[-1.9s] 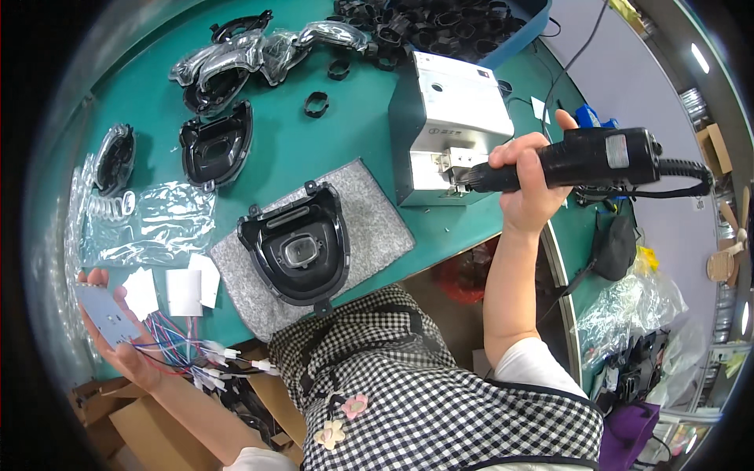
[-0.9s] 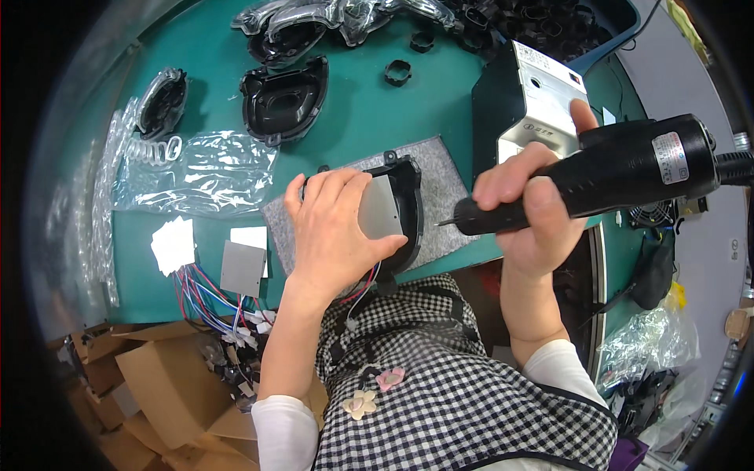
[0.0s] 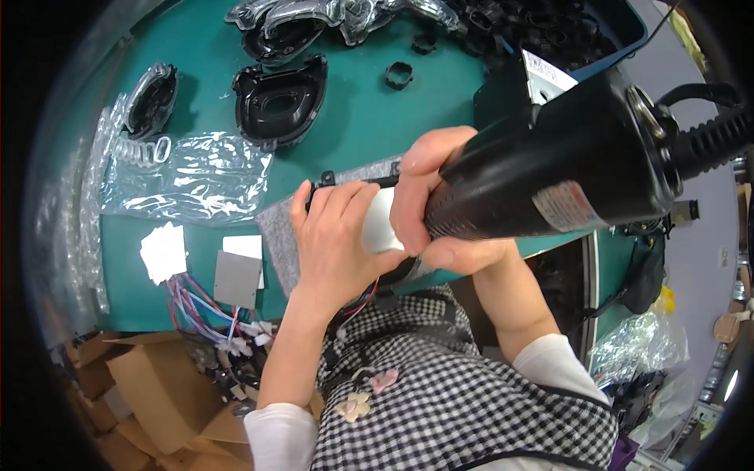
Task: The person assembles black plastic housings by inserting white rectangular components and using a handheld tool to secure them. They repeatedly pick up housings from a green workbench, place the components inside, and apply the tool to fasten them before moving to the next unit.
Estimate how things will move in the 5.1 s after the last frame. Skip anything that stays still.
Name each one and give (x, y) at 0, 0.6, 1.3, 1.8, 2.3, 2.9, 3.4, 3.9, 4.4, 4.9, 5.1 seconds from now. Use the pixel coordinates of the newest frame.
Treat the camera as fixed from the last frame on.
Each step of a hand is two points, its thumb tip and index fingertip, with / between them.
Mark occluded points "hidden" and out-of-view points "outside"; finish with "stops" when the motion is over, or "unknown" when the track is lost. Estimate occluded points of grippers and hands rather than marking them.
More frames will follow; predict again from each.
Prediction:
black electric screwdriver: (548, 171) (654, 203) (512, 217) (370, 309) (547, 213) (546, 218) (544, 198) (528, 189) (529, 200) (485, 81) (426, 52)
white plate with wires: (377, 221) (372, 220) (374, 219) (376, 217) (361, 228) (361, 228) (361, 228) (361, 228) (361, 228) (373, 229) (365, 220)
bunch of white wired plates: (164, 252) (164, 252) (164, 252) (164, 252) (164, 252) (164, 252) (164, 252) (171, 288) (180, 129) (208, 123) (208, 123)
white plate with wires: (237, 279) (237, 279) (237, 279) (237, 279) (231, 266) (226, 254) (243, 258) (174, 268) (210, 102) (215, 113) (215, 113)
left hand: (387, 248)/(374, 191) (391, 250)/(362, 185) (387, 254)/(352, 184) (388, 251)/(354, 184) (308, 267)/(245, 228) (217, 293)/(209, 283) (240, 298)/(173, 286) (197, 324)/(169, 310) (178, 168)/(175, 146) (400, 289)/(381, 232) (333, 263)/(342, 240)
right hand: (424, 210)/(420, 143) (623, 172)/(653, 152) (409, 245)/(480, 89) (332, 341)/(298, 259) (542, 209)/(566, 98) (528, 211)/(542, 154) (528, 185)/(541, 149) (507, 178)/(520, 145) (509, 194)/(522, 159) (437, 100)/(462, 78) (404, 72)/(431, 52)

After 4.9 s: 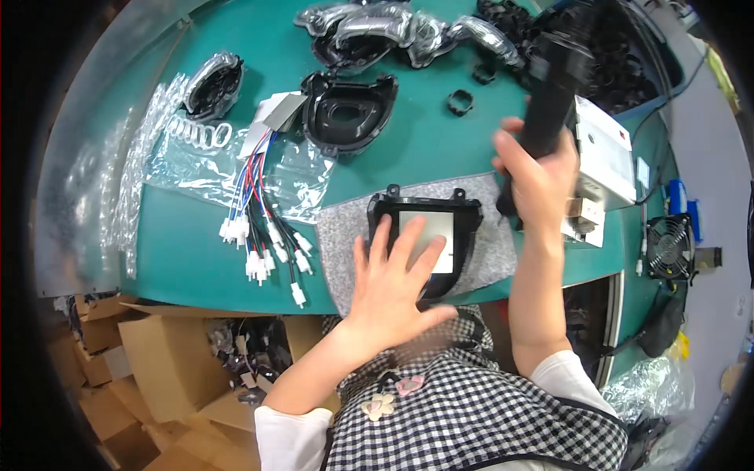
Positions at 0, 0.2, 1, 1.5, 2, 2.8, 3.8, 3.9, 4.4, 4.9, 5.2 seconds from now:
black electric screwdriver: (542, 118) (487, 81) (493, 151) (493, 188) (485, 198) (504, 217) (488, 205) (486, 206) (494, 217) (493, 204) (408, 233)
black plastic housing: (424, 241) (423, 239) (310, 280) (232, 386) hidden hidden hidden hidden hidden hidden hidden
black plastic housing: (349, 113) (349, 113) (349, 113) (349, 113) (349, 113) (349, 113) (349, 113) (349, 113) (421, 244) (425, 239) (414, 243)
white plate with wires: (426, 241) (423, 232) (305, 288) (245, 382) hidden hidden hidden hidden hidden hidden hidden
small clear lens: hidden hidden hidden hidden hidden hidden (342, 235) (350, 241) (428, 246) stops
small black plastic ring: (459, 102) (456, 101) hidden hidden hidden hidden hidden hidden hidden (470, 232) (453, 237)
left hand: (442, 301)/(433, 245) (384, 268)/(397, 248) (267, 304)/(256, 280) (238, 378)/(241, 376) (310, 191)/(308, 142) (350, 223)/(343, 189) (346, 221)/(346, 205) (357, 226)/(357, 209) (416, 236)/(412, 231) (415, 244)/(407, 215) (417, 275)/(393, 224)
right hand: (499, 131)/(521, 112) (467, 98)/(491, 82) (476, 182)/(494, 172) (474, 202)/(500, 195) (473, 219)/(502, 201) (492, 243)/(508, 222) (483, 239)/(505, 213) (482, 239)/(504, 211) (487, 247)/(506, 222) (475, 255)/(490, 217) (432, 259)/(429, 221)

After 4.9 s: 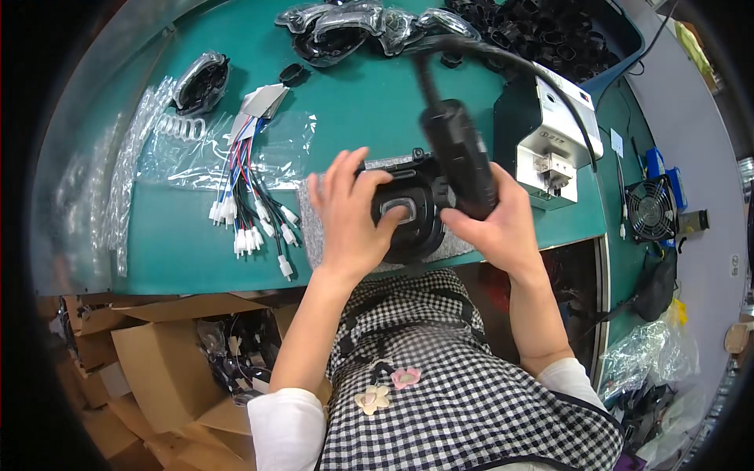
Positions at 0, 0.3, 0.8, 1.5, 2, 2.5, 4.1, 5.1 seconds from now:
black electric screwdriver: (462, 165) (385, 203) (460, 200) (535, 204) (564, 203) (668, 210) (543, 122) (621, 192)
white plate with wires: hidden hidden hidden hidden (248, 93) (93, 146) (406, 209) (402, 200)
small black plastic ring: (442, 191) (426, 198) (401, 209) (401, 212) (401, 212) (401, 212) hidden hidden
left hand: (393, 215)/(382, 186) (398, 246)/(370, 197) (412, 234)/(392, 196) (294, 158)/(282, 122) (253, 118)/(261, 70) (56, 160)/(96, 89) (420, 236)/(406, 178) (402, 232)/(368, 166)
right hand: (449, 214)/(461, 179) (409, 226)/(404, 190) (448, 242)/(453, 203) (499, 231)/(511, 182) (530, 218)/(544, 178) (661, 187)/(681, 166) (445, 161)/(461, 96) (617, 184)/(624, 131)

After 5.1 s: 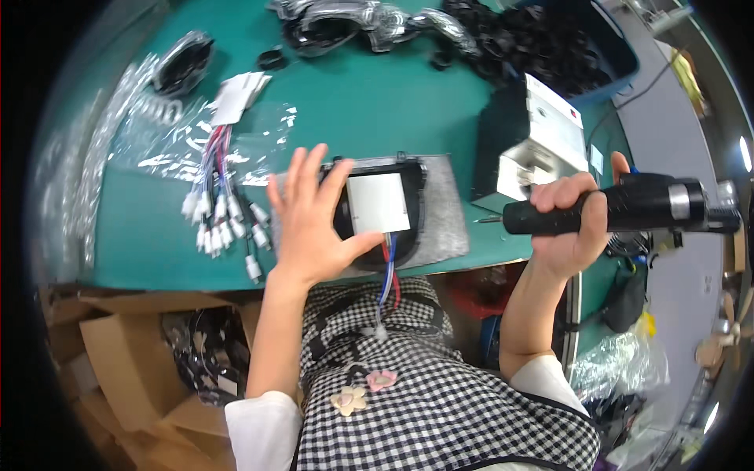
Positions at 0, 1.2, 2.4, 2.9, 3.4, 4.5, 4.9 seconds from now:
black electric screwdriver: (607, 210) (589, 119) (438, 181) (460, 181) (463, 176) (442, 183) (436, 180)
black plastic housing: (319, 33) (319, 33) (319, 33) (303, 27) (347, 201) (349, 207) (349, 207)
small clear lens: hidden hidden hidden hidden hidden (154, 111) (295, 185)
small black plastic ring: (272, 59) (272, 59) (272, 59) (417, 181) (430, 187) hidden hidden
plastic-wrapped black housing: (336, 12) (336, 12) (336, 12) (340, 17) (264, 46) stops
left hand: (376, 235)/(345, 165) (385, 245)/(357, 177) (251, 93)/(253, 65) (338, 26)/(313, 30) (332, 273)/(350, 223) (159, 112)/(155, 105) (289, 187)/(308, 164)
right hand: (605, 202)/(614, 150) (575, 92)/(581, 69) (422, 217)/(428, 185) (436, 211)/(434, 186) (449, 211)/(463, 198) (434, 203)/(455, 179) (439, 205)/(452, 178)

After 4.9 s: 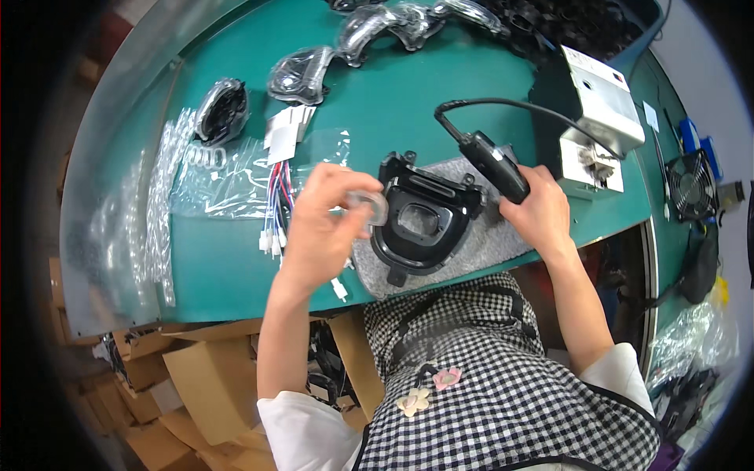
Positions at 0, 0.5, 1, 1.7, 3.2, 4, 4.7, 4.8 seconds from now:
black electric screwdriver: (503, 174) (494, 180) (492, 178) (497, 172) (491, 206) (606, 215) (704, 207) (707, 193)
black plastic housing: (422, 219) (423, 222) (419, 221) (424, 222) (439, 221) (445, 215) stops
white plate with wires: hidden hidden hidden hidden hidden (277, 146) (118, 281) (185, 272)
small clear lens: (368, 207) (421, 221) (419, 221) (425, 224) (445, 221) stops
left hand: (362, 209)/(376, 186) (404, 216)/(398, 207) (409, 214)/(393, 180) (443, 265)/(394, 211) (457, 234)/(437, 204) (279, 172)/(273, 132) (123, 326)/(110, 213) (189, 336)/(170, 206)
right hand: (510, 199)/(518, 170) (502, 207)/(515, 175) (502, 203)/(514, 173) (502, 198)/(517, 174) (485, 252)/(480, 218) (560, 216)/(593, 161) (691, 189)/(715, 155) (687, 165)/(716, 146)

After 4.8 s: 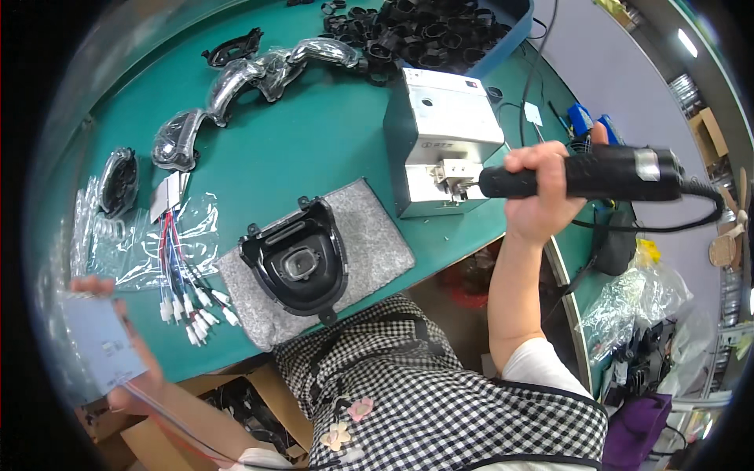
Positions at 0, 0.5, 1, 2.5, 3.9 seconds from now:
black electric screwdriver: (583, 177) (532, 128) (442, 160) (486, 203) (545, 185)
black plastic housing: (297, 260) (297, 260) (304, 259) (306, 260) (186, 418)
white plate with wires: (101, 341) (281, 268) (305, 253) (304, 250) (170, 413)
left hand: (115, 395)/(82, 284) (307, 293)/(262, 241) (322, 278)/(293, 227) (315, 281)/(271, 229) (181, 426)/(178, 424)
right hand: (547, 155)/(593, 123) (482, 142)/(509, 87) (355, 197)/(406, 103) (443, 212)/(493, 115) (505, 170)/(538, 134)

